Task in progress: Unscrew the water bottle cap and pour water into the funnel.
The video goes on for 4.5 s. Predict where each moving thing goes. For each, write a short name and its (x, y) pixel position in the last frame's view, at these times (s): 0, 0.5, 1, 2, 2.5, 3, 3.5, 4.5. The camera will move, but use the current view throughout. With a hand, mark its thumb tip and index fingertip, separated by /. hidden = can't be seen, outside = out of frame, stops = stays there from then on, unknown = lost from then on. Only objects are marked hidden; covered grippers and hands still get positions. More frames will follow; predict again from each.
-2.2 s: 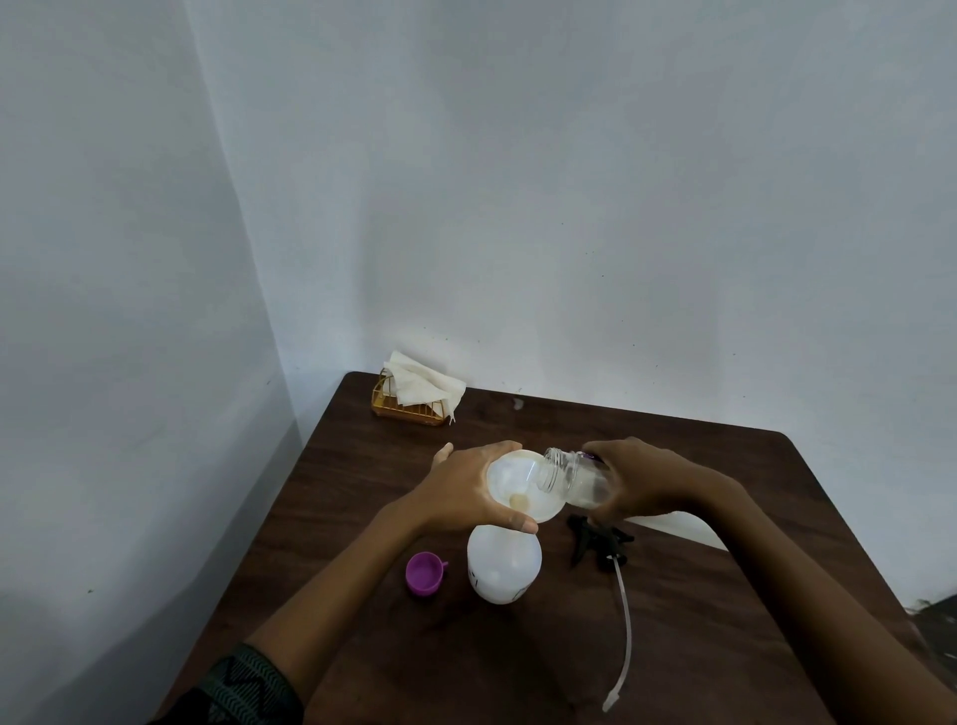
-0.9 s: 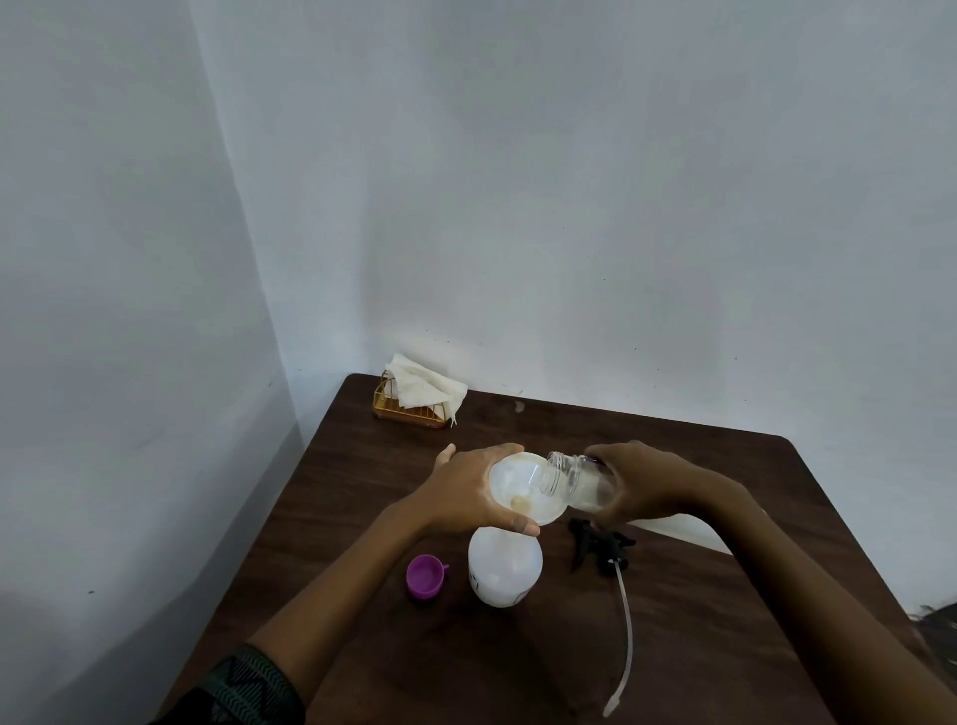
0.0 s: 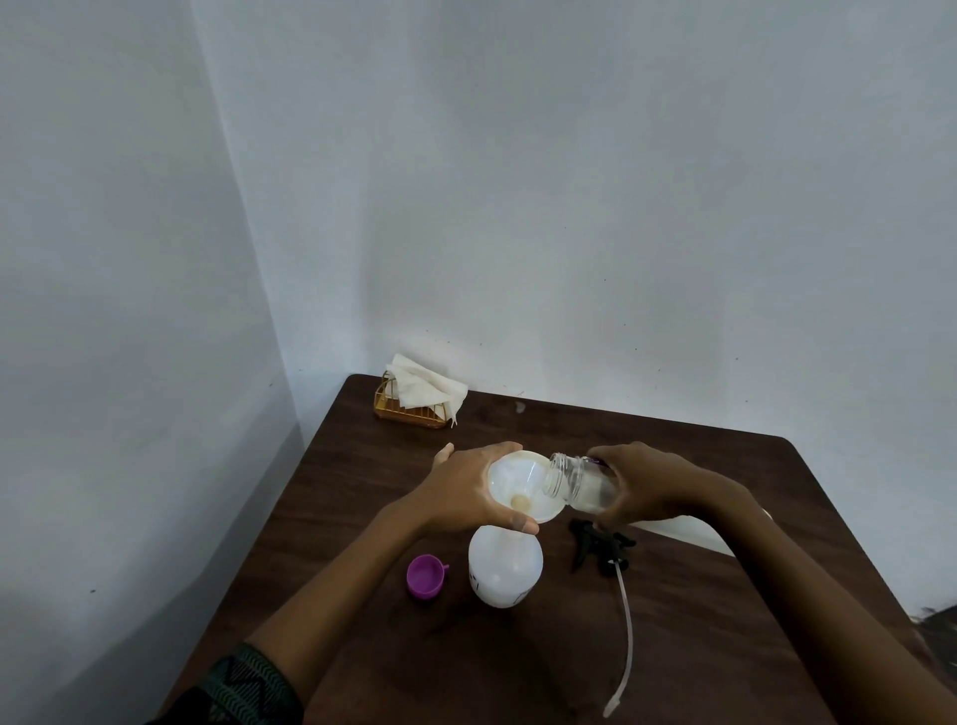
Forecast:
clear water bottle: (650, 501) (652, 502) (652, 502) (653, 502) (654, 501) (654, 503) (649, 512) (653, 469)
right hand: (593, 523)/(586, 482) (593, 525)/(587, 483) (594, 524)/(591, 485) (594, 525)/(589, 486) (594, 525)/(588, 487) (595, 526)/(590, 488) (593, 533)/(598, 496) (627, 438)/(622, 428)

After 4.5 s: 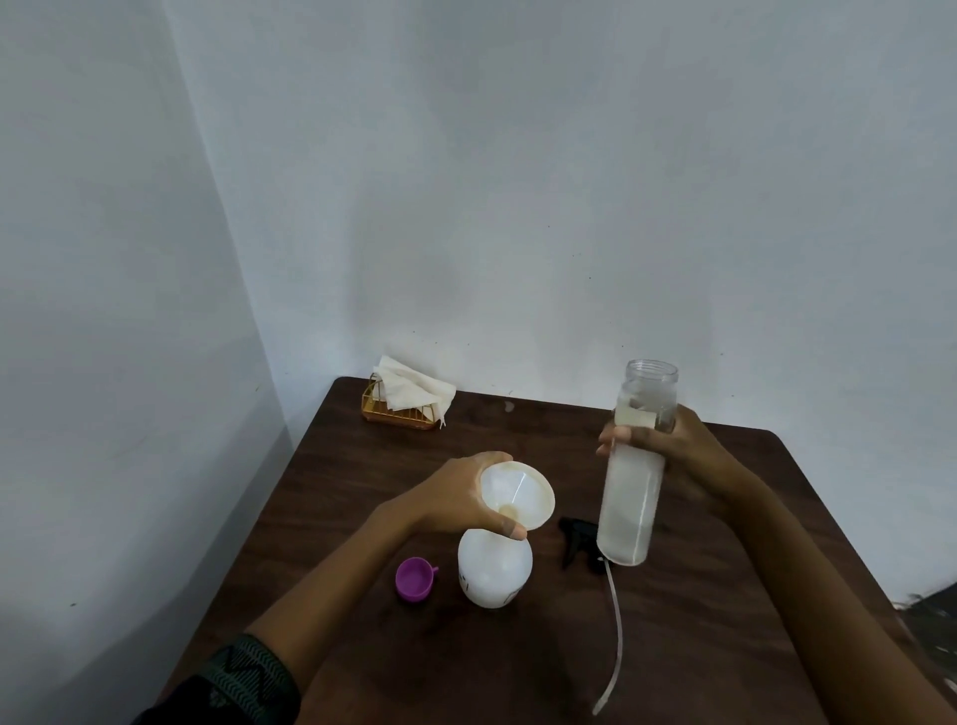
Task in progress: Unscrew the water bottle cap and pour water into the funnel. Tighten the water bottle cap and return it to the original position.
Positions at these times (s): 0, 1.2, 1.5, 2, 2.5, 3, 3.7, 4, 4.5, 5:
clear water bottle: (637, 466) (632, 473) (630, 474) (627, 479) (609, 488) (602, 487) (626, 480) (634, 462) (636, 469) (626, 468)
purple bottle cap: (414, 578) (414, 578) (414, 578) (414, 578) (414, 578) (414, 578) (420, 424) (583, 337) (648, 378) (638, 375)
left hand: (523, 529)/(514, 460) (523, 532)/(516, 460) (523, 532)/(516, 460) (524, 534)/(521, 464) (519, 538)/(509, 442) (432, 461)/(434, 441) (441, 435)/(422, 408) (606, 348)/(572, 327) (666, 405)/(654, 357) (638, 395)/(636, 335)
right hand: (610, 436)/(606, 426) (582, 501)/(569, 463) (578, 503)/(569, 467) (573, 505)/(570, 469) (566, 499)/(561, 452) (578, 488)/(579, 459) (604, 477)/(606, 448) (597, 447)/(610, 410) (598, 444)/(613, 395) (585, 438)/(599, 396)

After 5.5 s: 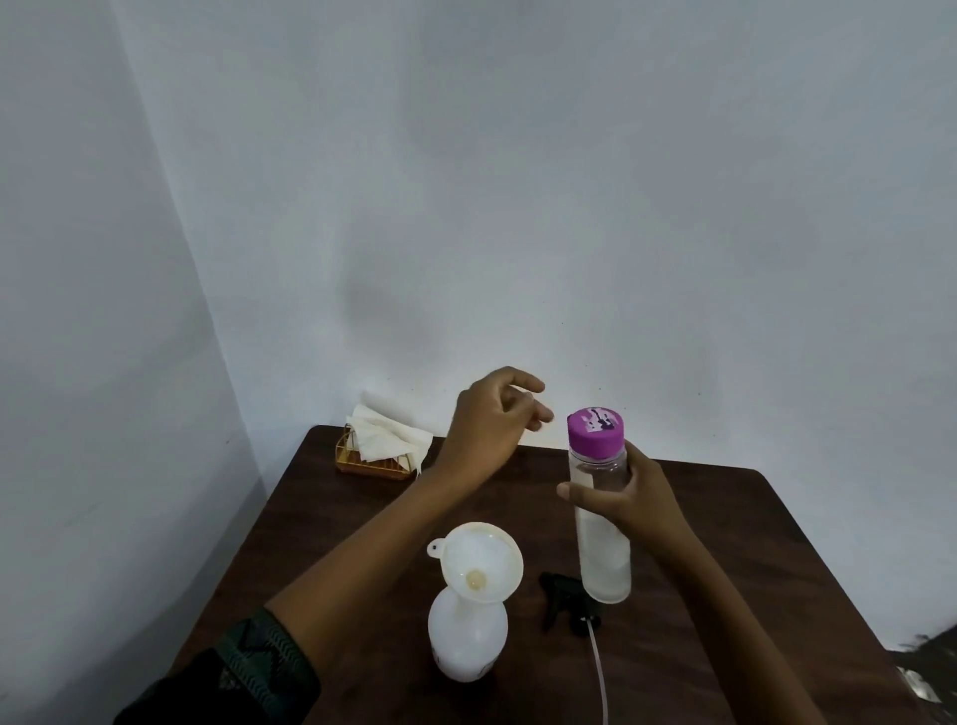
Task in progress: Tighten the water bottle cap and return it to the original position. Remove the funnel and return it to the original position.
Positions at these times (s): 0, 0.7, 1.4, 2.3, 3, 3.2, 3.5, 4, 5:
clear water bottle: (603, 520) (592, 508) (552, 457) (530, 451) (456, 423) stops
purple bottle cap: (595, 431) (591, 427) (555, 374) (537, 395) (459, 378) stops
left hand: (529, 392)/(541, 384) (547, 383)/(540, 395) (572, 393)/(561, 356) (511, 409)/(510, 392) (409, 487)/(417, 474) (412, 489)/(421, 477) (418, 495)/(429, 483) (437, 529)/(450, 516) (434, 549)/(441, 543)
right hand: (555, 486)/(579, 445) (550, 482)/(573, 443) (518, 427)/(541, 399) (507, 438)/(524, 408) (437, 410)/(458, 390) (438, 410)/(462, 388) (459, 435)/(489, 395) (522, 506)/(516, 497) (519, 563)/(510, 547)

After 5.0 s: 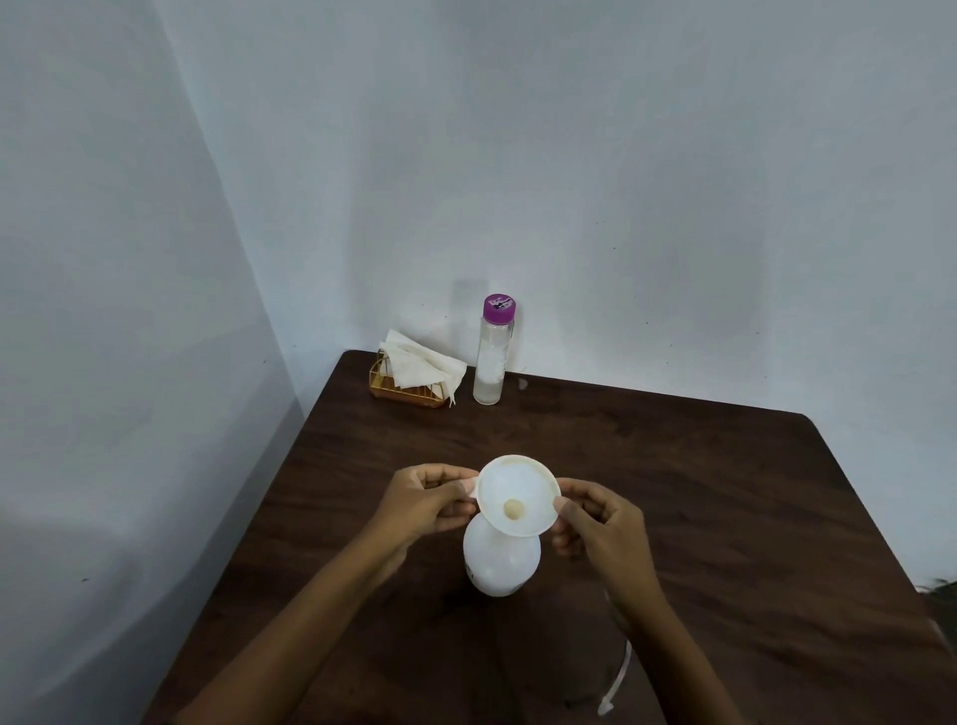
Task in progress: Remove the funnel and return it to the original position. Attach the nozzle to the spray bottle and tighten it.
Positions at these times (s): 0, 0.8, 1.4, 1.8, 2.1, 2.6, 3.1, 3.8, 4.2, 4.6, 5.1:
white funnel: (517, 495) (519, 487) (519, 492) (525, 478) (521, 480) (538, 415) (543, 392) (530, 389) stops
black spray nozzle with tube: (594, 532) (594, 532) (594, 532) (594, 532) (594, 532) (594, 532) (594, 532) (594, 532) (594, 532) (598, 530) (642, 453)
left hand: (472, 480)/(479, 474) (469, 478)/(478, 472) (473, 482)/(477, 481) (473, 462)/(482, 457) (474, 466)/(479, 460) (500, 404)/(499, 403) (513, 399)/(507, 385) (510, 415)/(508, 405) (471, 469)/(486, 457) (462, 506)/(481, 495) (459, 514)/(476, 496)
right hand: (558, 499)/(550, 483) (560, 489)/(549, 475) (556, 493)/(545, 485) (567, 479)/(555, 475) (564, 482)/(552, 475) (566, 423)/(568, 409) (567, 403)/(564, 395) (583, 417)/(581, 400) (626, 544)/(627, 526) (573, 537)/(618, 518) (643, 469)/(654, 435)

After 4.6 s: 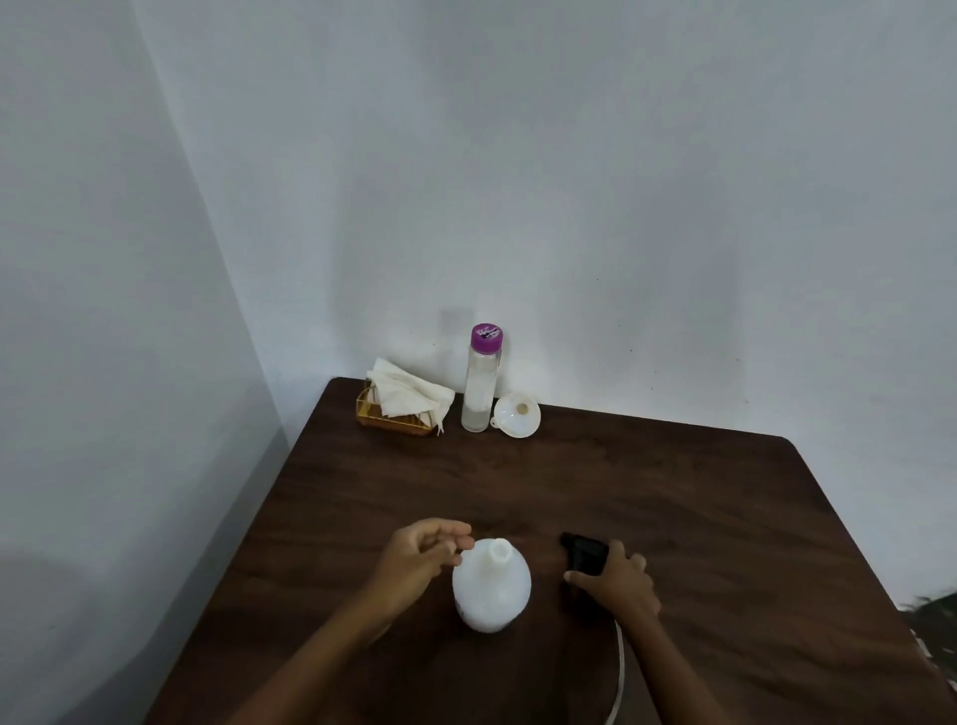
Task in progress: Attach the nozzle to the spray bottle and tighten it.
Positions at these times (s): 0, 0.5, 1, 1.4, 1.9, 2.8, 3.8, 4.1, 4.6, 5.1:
black spray nozzle with tube: (588, 559) (631, 488) (697, 387) (670, 417) (695, 456) (565, 482) (498, 538) (491, 548) (490, 540) (495, 533)
left hand: (452, 541)/(470, 530) (449, 551)/(465, 532) (518, 506)/(519, 493) (494, 536)/(498, 536) (488, 517)/(492, 497) (497, 541)/(495, 505) (501, 557)/(488, 525) (497, 556)/(496, 530) (505, 559)/(495, 541) (503, 565)/(497, 534)
right hand: (564, 568)/(608, 547) (631, 499)/(641, 465) (672, 385)/(703, 343) (646, 414)/(667, 371) (680, 448)/(687, 407) (566, 478)/(559, 434) (498, 548)/(510, 506) (492, 554)/(501, 512) (497, 560)/(517, 500) (492, 561)/(524, 519)

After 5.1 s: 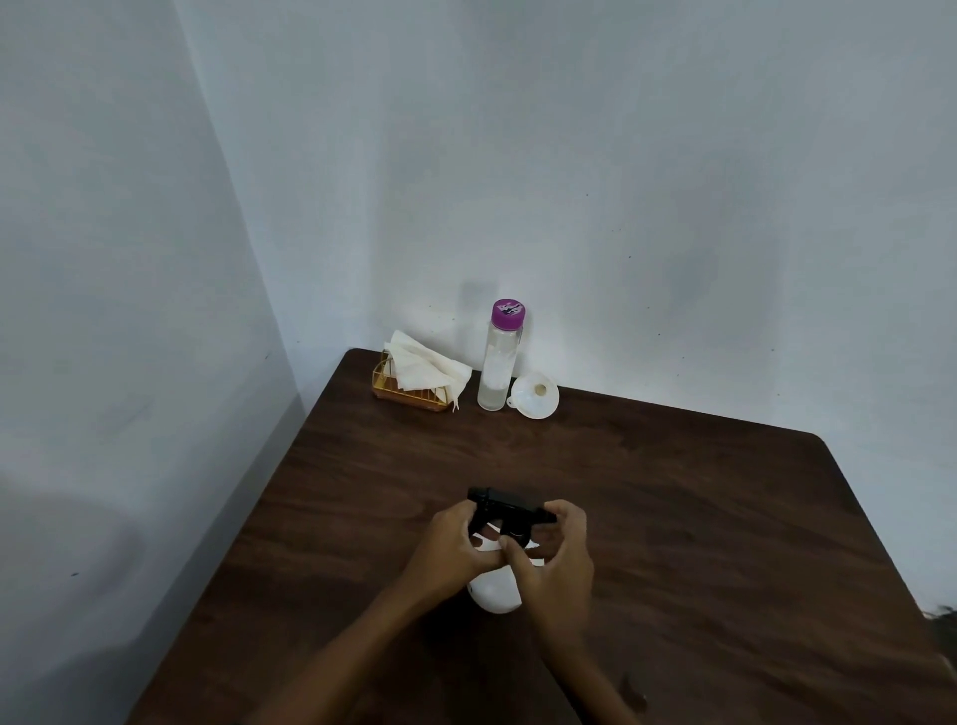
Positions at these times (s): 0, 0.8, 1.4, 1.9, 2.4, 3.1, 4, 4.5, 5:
right hand: (503, 541)/(539, 501) (496, 541)/(521, 507) (516, 551)/(535, 489) (499, 549)/(522, 522) (500, 550)/(522, 534) (493, 552)/(524, 530) (507, 561)/(518, 515) (498, 555)/(520, 524) (508, 563)/(519, 536)

